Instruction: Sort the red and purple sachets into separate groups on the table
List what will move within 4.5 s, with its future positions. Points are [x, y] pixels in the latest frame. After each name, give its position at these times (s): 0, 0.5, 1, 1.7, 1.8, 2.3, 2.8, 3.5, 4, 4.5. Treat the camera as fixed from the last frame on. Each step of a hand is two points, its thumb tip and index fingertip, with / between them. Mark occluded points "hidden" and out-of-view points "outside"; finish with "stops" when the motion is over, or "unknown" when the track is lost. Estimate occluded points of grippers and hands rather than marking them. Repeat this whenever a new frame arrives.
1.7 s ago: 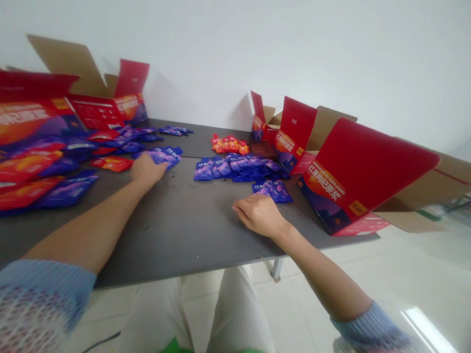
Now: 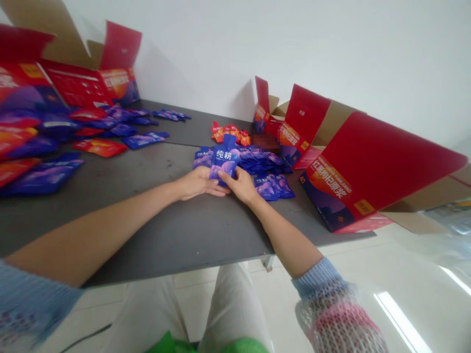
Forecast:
purple sachet: [224, 162] [219, 158] [210, 182] [262, 188] [265, 188] [255, 191] [250, 192] stops
purple sachet: [144, 140] [144, 140] [144, 140] [144, 140] [144, 140] [144, 140] [144, 140] [169, 141] [166, 142] [223, 166]
left hand: [225, 185]/[229, 181] [225, 170]/[222, 179] [194, 151]/[200, 156] [176, 152]/[184, 153] [183, 154]/[188, 157] [180, 156]/[181, 159] [132, 142]/[98, 136] [158, 148]/[160, 137] [159, 149]/[151, 120] [209, 178]/[198, 142]
right hand: [218, 172]/[222, 174] [220, 168]/[222, 178] [210, 183]/[222, 194] [264, 184]/[267, 183] [267, 188]/[270, 186] [262, 185]/[270, 183] [184, 199]/[190, 201] [178, 199]/[177, 198] [187, 200]/[182, 198] [212, 168]/[210, 169]

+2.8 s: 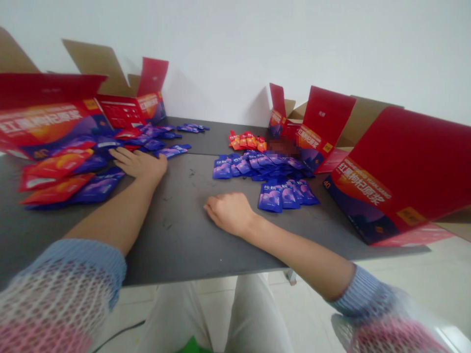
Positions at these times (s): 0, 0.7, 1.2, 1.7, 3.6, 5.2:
purple sachet: [173, 151] [190, 152] [187, 153] [236, 173] [255, 171] [264, 196]
left hand: [162, 155]/[135, 151] [182, 159]/[184, 149] [183, 160]/[177, 134] [229, 186]/[218, 151] [231, 189]/[233, 192] [226, 195]/[232, 194]
right hand: [207, 206]/[211, 208] [202, 206]/[200, 205] [209, 207]/[204, 205] [231, 175]/[230, 177] [252, 171]/[254, 163] [269, 187]/[279, 179]

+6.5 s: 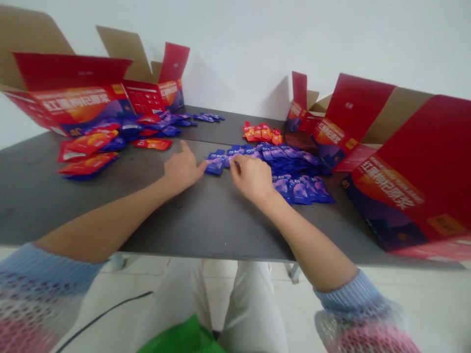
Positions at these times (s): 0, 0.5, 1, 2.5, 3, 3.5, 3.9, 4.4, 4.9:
purple sachet: [214, 165] [210, 153] [235, 156] [228, 183] [227, 181] [220, 184] [244, 188] [273, 188] [284, 191]
left hand: [208, 164]/[183, 143] [207, 158]/[202, 165] [238, 176]/[235, 170] [232, 170]/[222, 173] [233, 180]/[231, 174] [228, 161]/[218, 174] [221, 158]/[223, 176] [221, 171]/[215, 178] [221, 171]/[215, 178]
right hand: [232, 165]/[233, 169] [222, 178]/[220, 175] unknown

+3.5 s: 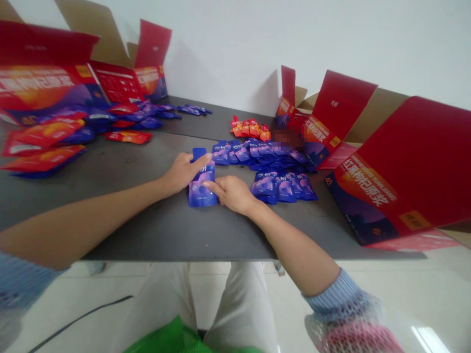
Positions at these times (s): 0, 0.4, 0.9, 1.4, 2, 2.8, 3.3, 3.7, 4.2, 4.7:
purple sachet: [202, 181] [228, 186] [258, 185] [269, 188] hidden hidden hidden hidden hidden hidden
purple sachet: hidden hidden hidden hidden hidden hidden [157, 126] [206, 166] [228, 162] [228, 161]
left hand: [211, 157]/[201, 170] [204, 154]/[206, 172] [204, 167]/[199, 175] [205, 167]/[199, 174] [175, 149]/[167, 152] [120, 132]/[114, 143] [140, 123]/[138, 109] [204, 168]/[194, 171] [215, 176]/[221, 184] [219, 173]/[209, 195]
right hand: [200, 183]/[216, 199] [230, 177]/[237, 192] [261, 173]/[273, 174] [236, 183]/[236, 183] [231, 176]/[237, 182] [229, 172]/[232, 178] [221, 177]/[226, 186] [204, 180]/[214, 158] [217, 166]/[230, 170] [225, 157]/[233, 167]

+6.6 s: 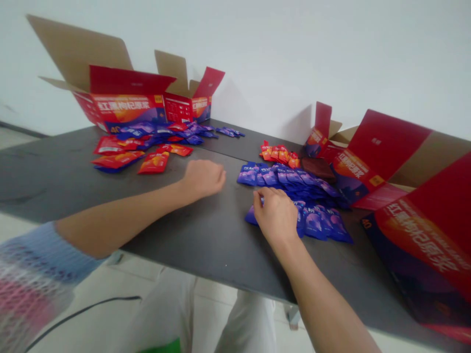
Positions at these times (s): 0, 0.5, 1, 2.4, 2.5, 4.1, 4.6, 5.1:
red sachet: [155, 163] [160, 162] [164, 162] [250, 180] [242, 180] [311, 161] [301, 160] [293, 159]
right hand: [258, 192]/[256, 197] [258, 193]/[256, 198] [253, 192]/[251, 197] [246, 190]/[250, 183] [240, 195]/[244, 189] [315, 159]/[314, 162] unknown

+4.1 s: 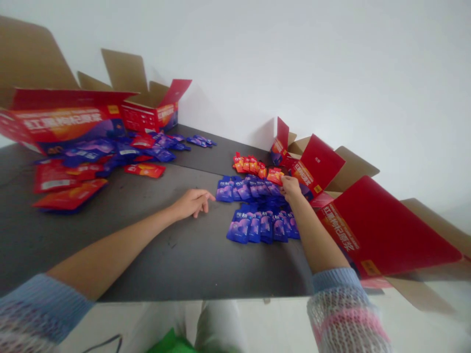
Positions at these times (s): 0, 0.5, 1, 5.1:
red sachet: [276, 176] [268, 173] [262, 170] hidden
left hand: [211, 195]/[214, 200] [209, 195]/[212, 201] [209, 192]/[213, 198] [212, 185]/[216, 186]

